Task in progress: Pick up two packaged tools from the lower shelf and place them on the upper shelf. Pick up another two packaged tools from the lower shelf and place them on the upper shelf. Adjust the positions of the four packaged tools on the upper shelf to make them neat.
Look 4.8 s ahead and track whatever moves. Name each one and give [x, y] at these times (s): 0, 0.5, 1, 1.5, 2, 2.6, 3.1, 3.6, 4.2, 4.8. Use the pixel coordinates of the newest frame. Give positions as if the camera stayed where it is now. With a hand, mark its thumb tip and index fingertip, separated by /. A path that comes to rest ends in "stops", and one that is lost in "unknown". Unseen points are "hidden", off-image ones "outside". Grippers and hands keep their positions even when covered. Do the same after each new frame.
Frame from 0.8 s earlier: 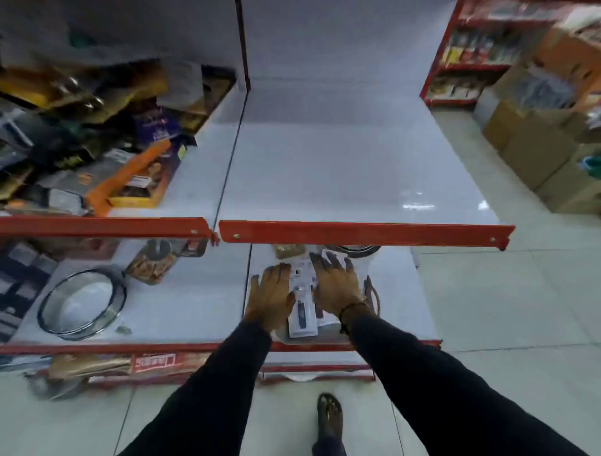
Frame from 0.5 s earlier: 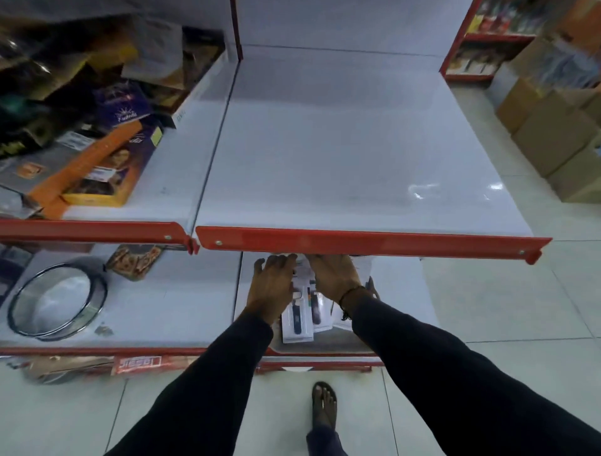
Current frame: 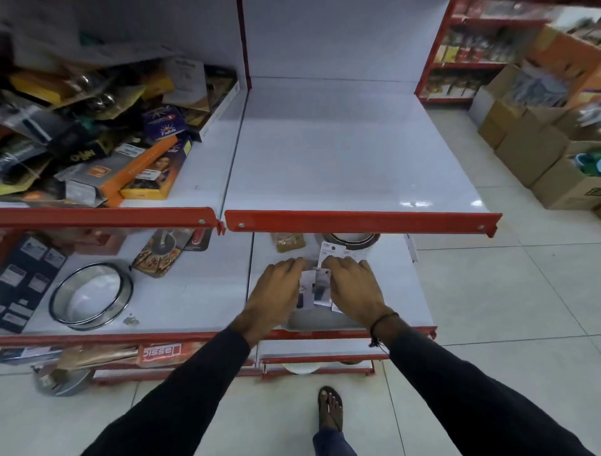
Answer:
packaged dark bottle opener: [304, 290] [285, 155] [295, 189] [294, 183] [294, 183] [294, 183] [294, 183] [299, 184] [301, 179] [316, 162]
packaged dark bottle opener: [324, 287] [354, 165] [332, 187] [337, 183] [337, 183] [337, 183] [337, 183] [336, 184] [332, 186] [332, 188]
packaged white bottle opener: [331, 254] [331, 254] [331, 254] [331, 254] [335, 276] [372, 235] [368, 180] [369, 196] [365, 188] [366, 190]
packaged white bottle opener: [355, 257] [355, 257] [355, 257] [355, 257] [354, 281] [417, 232] [421, 173] [416, 187] stops
left hand: [298, 284]/[306, 267] [273, 101]/[289, 96] [290, 157]/[295, 147] [332, 269]/[336, 265] [334, 257]/[336, 248] [355, 219]/[364, 199] [354, 149]/[363, 151] [293, 205]/[295, 169] [314, 189]/[299, 167] [344, 206]/[337, 174]
right hand: [335, 279]/[327, 265] [371, 111]/[360, 107] [339, 153]/[327, 139] [362, 255]/[360, 250] [356, 271]/[356, 249] [420, 212]/[411, 196] [423, 144]/[405, 139] [337, 202]/[329, 172] [355, 196]/[342, 155] [369, 206]/[359, 176]

